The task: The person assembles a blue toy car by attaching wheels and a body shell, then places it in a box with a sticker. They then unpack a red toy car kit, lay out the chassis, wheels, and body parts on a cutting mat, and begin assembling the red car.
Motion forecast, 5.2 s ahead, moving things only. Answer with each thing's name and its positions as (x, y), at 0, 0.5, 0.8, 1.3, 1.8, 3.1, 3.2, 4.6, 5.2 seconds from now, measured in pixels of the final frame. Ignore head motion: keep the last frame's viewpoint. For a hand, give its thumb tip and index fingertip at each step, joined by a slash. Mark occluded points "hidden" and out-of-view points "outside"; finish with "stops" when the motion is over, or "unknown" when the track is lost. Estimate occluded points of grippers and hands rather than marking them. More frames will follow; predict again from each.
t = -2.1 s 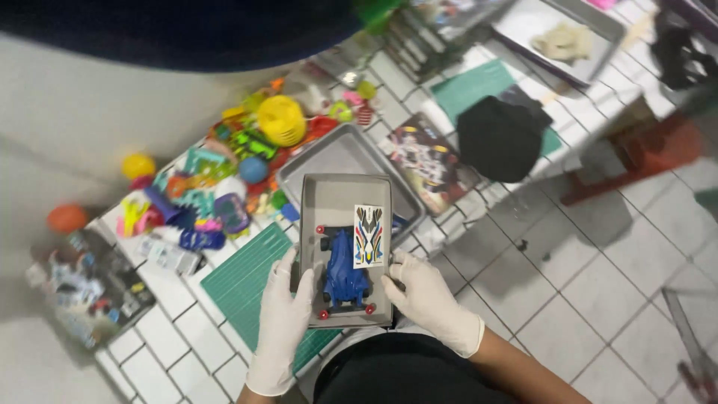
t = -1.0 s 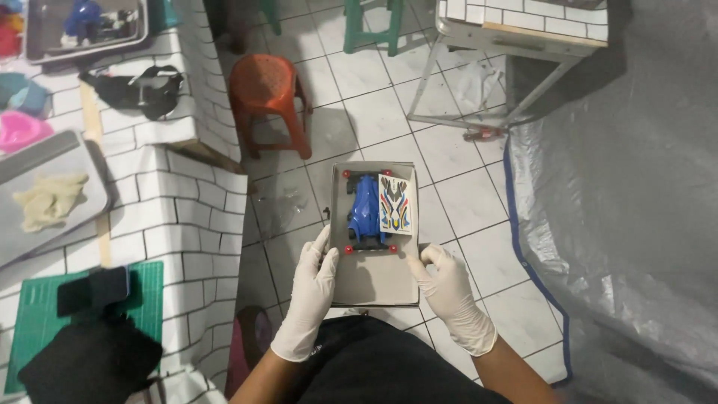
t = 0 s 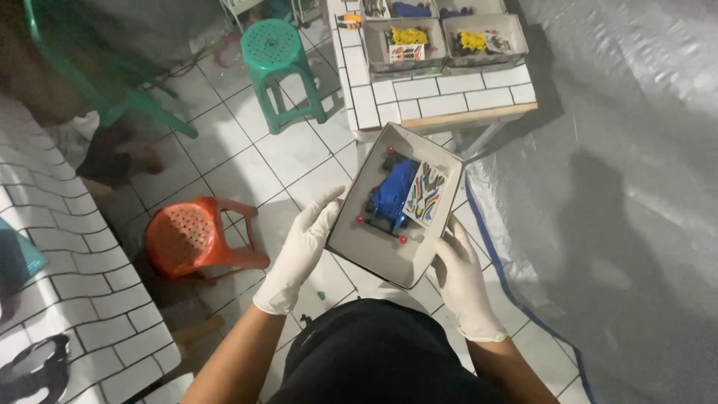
open cardboard box with blue toy car and sticker: (395, 205) (459, 67) (467, 26) outside outside outside outside hidden hidden
left hand: (337, 203)/(341, 185) (431, 106)/(389, 98) (436, 65)/(401, 42) (440, 20)/outside outside (459, 26)/(440, 19) (462, 18)/(445, 7) (402, 311)/(372, 313) outside
right hand: (432, 241)/(444, 215) (488, 104)/(502, 90) (476, 59)/(498, 50) outside (529, 4)/(538, 2) (504, 4)/(513, 6) outside (385, 269)/(377, 276) outside

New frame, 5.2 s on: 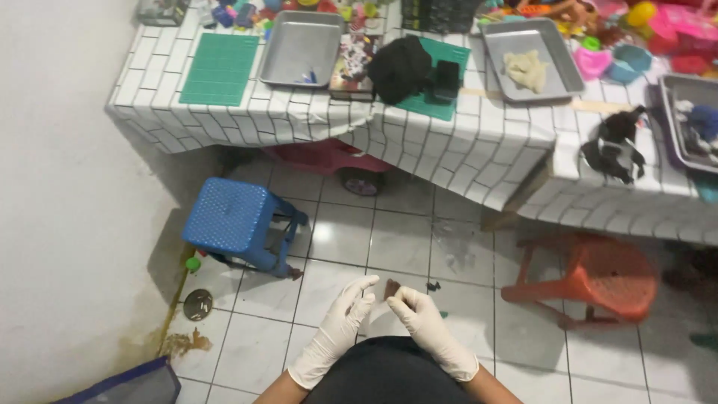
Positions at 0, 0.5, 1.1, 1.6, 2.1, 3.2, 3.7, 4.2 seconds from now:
left hand: (371, 296)/(376, 279) (325, 178)/(327, 169) (246, 97)/(253, 98) (233, 45)/(239, 50) (213, 33)/(219, 44) (191, 74)/(191, 60) (189, 78)/(184, 58) (150, 33)/(135, 20)
right hand: (388, 298)/(401, 312) (334, 183)/(354, 191) (259, 107)/(261, 118) (252, 56)/(250, 60) (230, 48)/(231, 50) (225, 81)/(225, 59) (223, 82)/(227, 68) (203, 56)/(208, 57)

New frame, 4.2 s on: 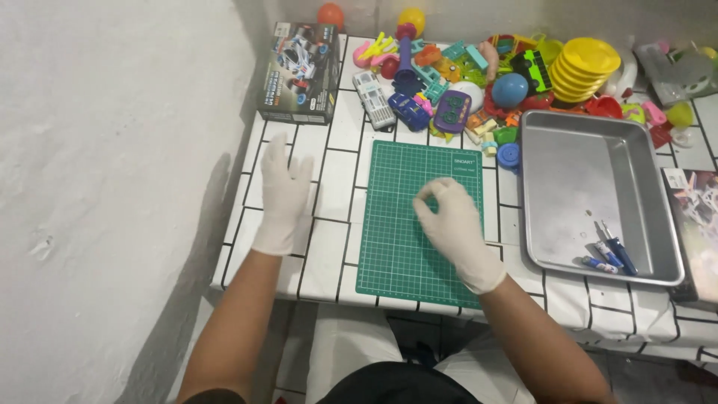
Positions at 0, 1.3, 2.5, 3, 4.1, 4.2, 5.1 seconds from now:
printed car kit box lid: (301, 72) (325, 173) (331, 173) (315, 146) (312, 183) (321, 181) (329, 180)
gray cardboard kit box base: hidden hidden hidden (346, 183) (617, 131) (612, 133) (604, 120)
black toy car chassis: hidden hidden hidden (338, 198) (592, 152) (588, 160) (549, 184)
red toy car body shell: hidden hidden hidden (357, 181) (647, 132) (633, 131) (572, 149)
left hand: (311, 158)/(282, 132) (296, 223)/(279, 206) (325, 239)/(309, 186) (313, 213)/(277, 176) (310, 235)/(245, 225) (313, 242)/(256, 224) (340, 250)/(341, 245)
right hand: (412, 202)/(414, 201) (362, 262)/(356, 219) (369, 222)/(379, 191) (347, 224)/(362, 196) (667, 161)/(666, 127) (647, 155)/(634, 129) (627, 175)/(632, 140)

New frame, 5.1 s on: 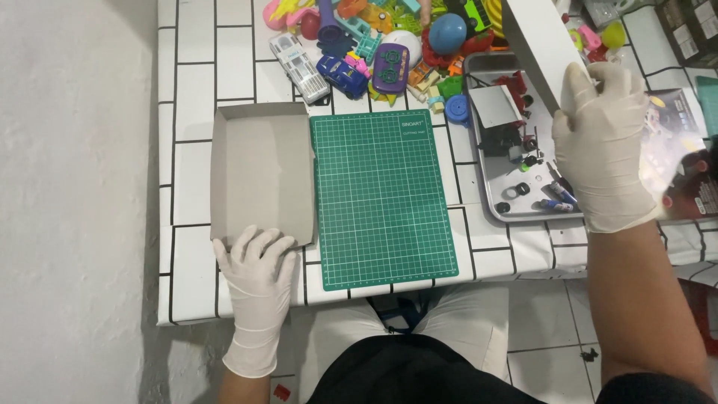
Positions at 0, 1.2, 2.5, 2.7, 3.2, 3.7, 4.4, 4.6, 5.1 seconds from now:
printed car kit box lid: (264, 174) (263, 183) (208, 177) stops
gray cardboard kit box base: (544, 54) (262, 178) (207, 173) stops
black toy car chassis: (499, 132) (499, 132) (499, 132) (499, 132) (507, 108) (517, 91) (368, 198) (367, 196) (362, 193)
left hand: (293, 250)/(292, 245) (243, 259)/(207, 220) (192, 245)/(163, 222) (213, 240)/(187, 216) (395, 210)/(392, 185) (384, 192)/(379, 162) (372, 242)/(358, 184) (372, 245)/(357, 187) (373, 240)/(349, 186)
right hand: (573, 113)/(575, 75) (305, 256)/(315, 192) (275, 251)/(259, 201) (430, 176)/(423, 164) (508, 145)/(513, 138) (544, 122)/(547, 108) (387, 185)/(387, 151) (382, 246)/(389, 184) (378, 237)/(380, 188)

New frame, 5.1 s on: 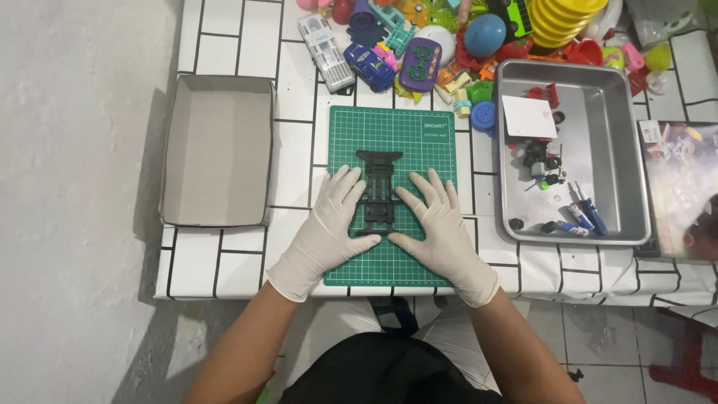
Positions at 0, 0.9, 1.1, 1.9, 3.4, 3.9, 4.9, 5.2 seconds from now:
black toy car chassis: (378, 193) (382, 194) (388, 193) (418, 192) stops
black rubber tire: hidden hidden hidden hidden (531, 144) (421, 123) (417, 123) (427, 119)
black rubber tire: hidden hidden hidden (554, 179) (580, 180) (439, 154) (423, 137) (428, 137)
left hand: (383, 241)/(365, 183) (378, 239)/(364, 184) (379, 240)/(363, 185) (386, 233)/(370, 178) (528, 153)/(527, 141) (418, 128)/(419, 126) (418, 127)/(423, 130) (424, 122)/(432, 118)
right hand: (388, 238)/(396, 189) (386, 241)/(395, 191) (387, 242)/(396, 193) (557, 189)/(558, 169) (590, 183)/(586, 166) (444, 158)/(440, 143) (428, 143)/(430, 128) (441, 148)/(442, 128)

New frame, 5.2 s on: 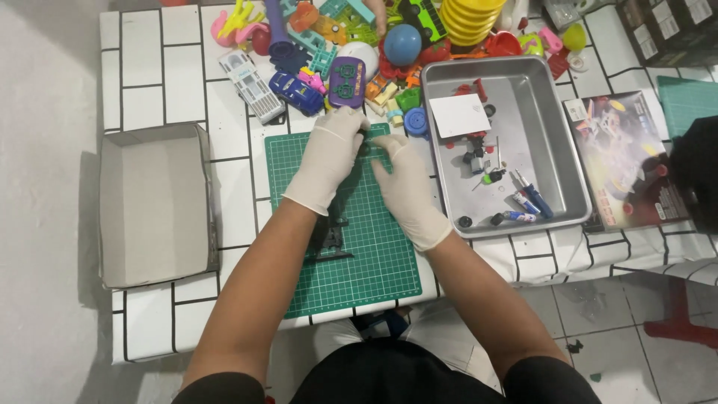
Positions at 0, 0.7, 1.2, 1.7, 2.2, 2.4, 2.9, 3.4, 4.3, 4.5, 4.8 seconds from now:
white-backed sticker sheet: (460, 116) (460, 116) (460, 116) (460, 116) (460, 116) (460, 116) (460, 116) (460, 116) (472, 108) (474, 106) (474, 100)
small black toy wheel: hidden (483, 139) (416, 124) (384, 132) (381, 131) stops
small black toy wheel: (496, 175) (499, 175) (484, 161) (389, 156) (385, 155) (386, 153) (386, 148) (389, 148) (380, 145) stops
left hand: (358, 135)/(365, 130) (469, 153)/(470, 157) (420, 130)/(426, 117) (384, 139)/(383, 127) (380, 129)/(388, 127) (379, 129)/(387, 129) (380, 131)/(384, 130) (390, 126)/(395, 121) (454, 130)/(462, 117) (458, 125)/(462, 117) (458, 112)/(465, 106)
right hand: (374, 159)/(371, 140) (498, 183)/(496, 170) (480, 168)/(476, 151) (388, 160)/(388, 152) (386, 162)/(387, 148) (385, 157)/(384, 148) (388, 152)/(385, 142) (388, 162)/(389, 144) (498, 154)/(497, 147) (512, 151)/(514, 140) (523, 145)/(524, 134)

